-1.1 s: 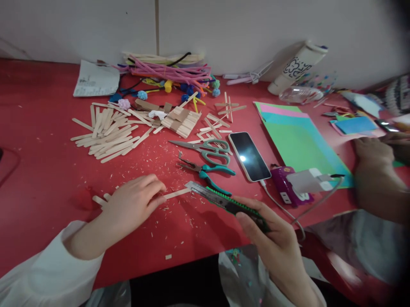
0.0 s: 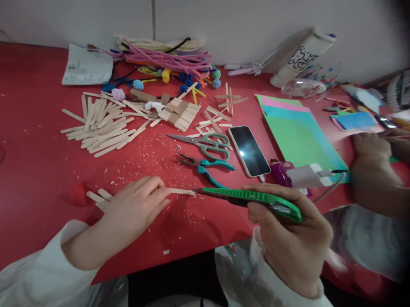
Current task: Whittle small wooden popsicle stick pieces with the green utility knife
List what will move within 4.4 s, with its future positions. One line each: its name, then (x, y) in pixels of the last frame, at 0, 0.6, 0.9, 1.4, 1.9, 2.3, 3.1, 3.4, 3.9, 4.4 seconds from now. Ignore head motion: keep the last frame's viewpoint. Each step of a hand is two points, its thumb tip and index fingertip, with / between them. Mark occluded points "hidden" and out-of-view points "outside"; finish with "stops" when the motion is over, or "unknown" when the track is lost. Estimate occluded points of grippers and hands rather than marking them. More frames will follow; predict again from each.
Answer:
green utility knife: (251, 199) (244, 196) (254, 217) (213, 219) (208, 218) (212, 216) (209, 223) (207, 223) (211, 224) (211, 225)
left hand: (166, 197)/(166, 198) (168, 216)/(174, 196) (168, 216)/(174, 196) (164, 222)/(172, 204) (172, 221)/(172, 206) (173, 218)/(171, 201) (174, 219)/(172, 204) (166, 218)/(173, 208) (164, 217)/(170, 209) (163, 217)/(170, 205)
right hand: (251, 201)/(256, 192) (218, 190)/(212, 182) (212, 196)/(207, 191) (196, 205)/(190, 196) (189, 207)/(186, 199) (191, 202)/(188, 194) (189, 207)/(182, 196) (188, 207)/(180, 197) (190, 203)/(183, 195) (190, 203)/(182, 196)

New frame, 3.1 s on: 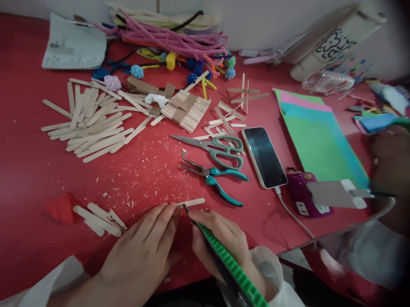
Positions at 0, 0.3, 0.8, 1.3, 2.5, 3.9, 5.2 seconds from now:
green utility knife: (223, 258) (218, 255) (219, 255) (217, 255) (214, 266) (254, 249) (215, 270)
left hand: (177, 240)/(174, 219) (168, 236)/(175, 222) (166, 235)/(172, 223) (164, 234)/(172, 218) (168, 234)/(175, 219) (177, 236)/(178, 213) (171, 248)/(174, 233)
right hand: (197, 229)/(189, 220) (195, 229)/(186, 220) (199, 228)/(191, 221) (198, 228)/(189, 222) (194, 235)/(185, 225) (219, 213)/(216, 206) (195, 238)/(184, 226)

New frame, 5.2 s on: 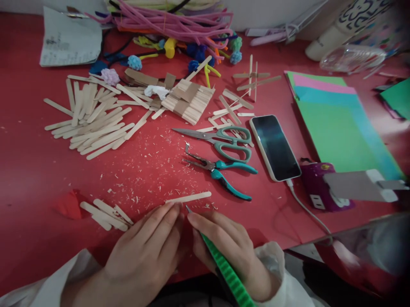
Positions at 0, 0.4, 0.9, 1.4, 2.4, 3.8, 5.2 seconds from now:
green utility knife: (222, 264) (218, 254) (217, 253) (217, 254) (210, 238) (201, 219) (201, 219)
wooden popsicle stick: (188, 198) (188, 198) (189, 198) (190, 197) (178, 199) (199, 193) (199, 193)
right hand: (201, 233)/(188, 221) (200, 227)/(187, 217) (200, 230)/(187, 217) (198, 229)/(186, 217) (208, 205)/(188, 189) (232, 157)/(230, 145) (250, 132)/(246, 133)

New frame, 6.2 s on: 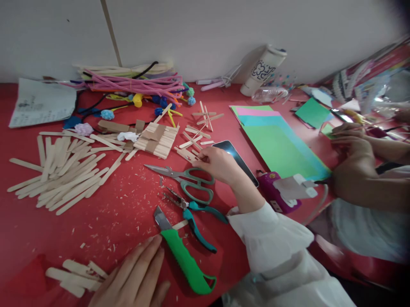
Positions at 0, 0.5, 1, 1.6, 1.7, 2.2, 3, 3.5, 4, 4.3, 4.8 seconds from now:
bunch of short stick pieces: (188, 154) (203, 152) (198, 156) (200, 150) (197, 155) (193, 157) stops
short notched stick piece: hidden hidden hidden hidden hidden (197, 153) (205, 156) (165, 242) (163, 227) (157, 226) (196, 167)
left hand: (163, 278)/(162, 251) (162, 280)/(162, 253) (163, 280)/(164, 252) (161, 283)/(165, 251) (162, 281)/(163, 251) (161, 281)/(165, 253) (159, 282)/(164, 254) (150, 277)/(165, 244) (147, 278)/(163, 243) (141, 280)/(160, 244) (140, 277)/(160, 242)
right hand: (195, 162)/(202, 165) (207, 156)/(214, 162) (206, 160)/(207, 162) (209, 157)/(209, 159) (207, 160)/(207, 161) (199, 154)/(197, 158) (203, 164)/(199, 163) (181, 268)/(176, 255) (176, 262)/(174, 253) (173, 247)/(173, 246) (210, 176)/(208, 180)

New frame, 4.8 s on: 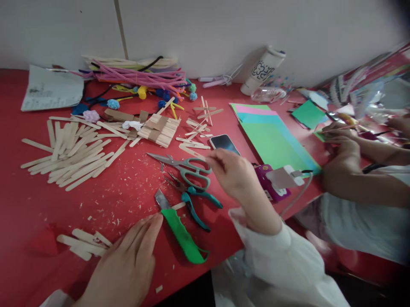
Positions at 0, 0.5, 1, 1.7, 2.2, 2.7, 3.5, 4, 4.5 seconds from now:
green utility knife: (180, 231) (180, 231) (180, 231) (180, 231) (180, 231) (196, 223) (203, 239) (201, 236) (193, 246)
wooden popsicle stick: (177, 206) (177, 206) (177, 206) (177, 206) (177, 206) (168, 212) (173, 212) (173, 212) (169, 215)
left hand: (142, 245)/(160, 217) (141, 248)/(160, 228) (144, 246)/(161, 226) (148, 245)/(162, 226) (145, 245)/(162, 224) (150, 240)/(161, 220) (145, 243)/(158, 231) (143, 247)/(159, 225) (145, 257)/(162, 242)
right hand: (207, 161)/(205, 166) (175, 241)/(179, 204) (204, 149)/(201, 144) (194, 141)/(193, 144) (168, 221)/(165, 199) (213, 235)/(197, 210) (192, 242)/(185, 224) (182, 225)/(178, 219) (183, 234)/(174, 225)

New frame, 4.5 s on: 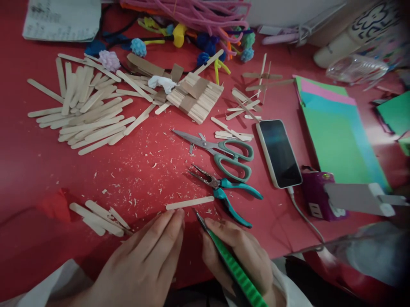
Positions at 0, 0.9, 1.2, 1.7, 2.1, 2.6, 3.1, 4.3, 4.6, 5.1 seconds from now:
green utility knife: (233, 265) (218, 256) (215, 253) (238, 264) (231, 261) (208, 262) (227, 257) (223, 253) (210, 259) (235, 266)
left hand: (164, 252)/(181, 232) (171, 254)/(181, 229) (173, 256)/(180, 229) (164, 257)/(182, 225) (166, 259)/(181, 226) (173, 259)/(182, 227) (168, 258)/(182, 227) (169, 259)/(181, 228) (167, 258)/(183, 227) (167, 256)/(182, 224)
right hand: (211, 237)/(205, 226) (202, 227)/(194, 215) (201, 226)/(191, 214) (208, 230)/(206, 220) (203, 227)/(199, 217) (196, 233)/(188, 220) (204, 227)/(198, 220) (202, 225)/(195, 218) (195, 224)/(187, 216) (205, 229)/(201, 222)

